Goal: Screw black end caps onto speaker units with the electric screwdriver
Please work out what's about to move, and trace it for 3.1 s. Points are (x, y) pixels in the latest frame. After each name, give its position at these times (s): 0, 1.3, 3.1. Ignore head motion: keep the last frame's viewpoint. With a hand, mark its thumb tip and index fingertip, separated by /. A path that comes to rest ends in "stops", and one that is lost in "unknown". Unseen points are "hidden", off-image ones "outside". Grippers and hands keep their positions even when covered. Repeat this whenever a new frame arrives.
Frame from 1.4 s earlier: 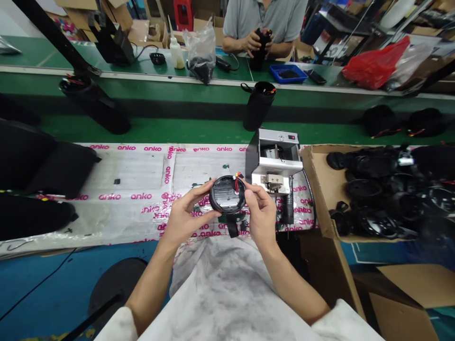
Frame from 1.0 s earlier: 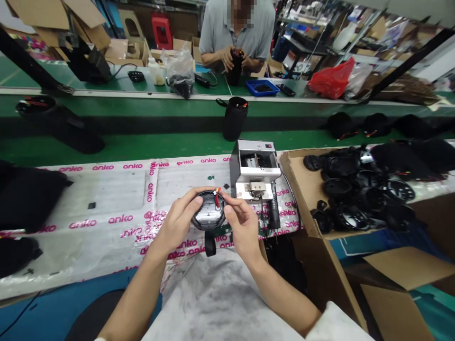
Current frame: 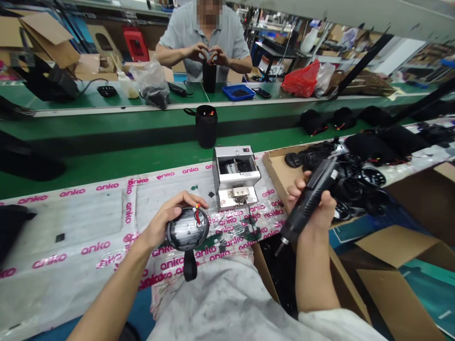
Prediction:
black cylindrical speaker with end cap and strap: (188, 229) (203, 231) (201, 232)
black electric screwdriver: (309, 201) hidden (315, 178)
left hand: (182, 207)/(196, 210) (201, 206)/(213, 217) (202, 213)/(217, 213)

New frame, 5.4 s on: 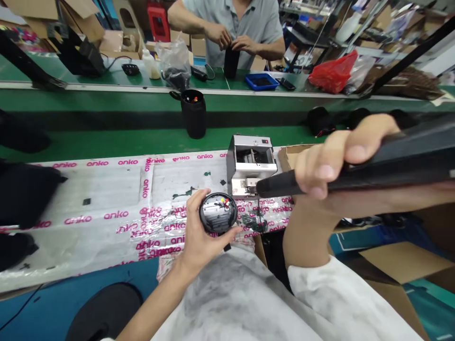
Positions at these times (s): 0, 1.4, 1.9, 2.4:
black electric screwdriver: (366, 165) (272, 196) (284, 183) (293, 173)
left hand: (238, 223)/(208, 191) (231, 221)/(208, 188) (229, 216)/(208, 189) (229, 223)/(208, 189)

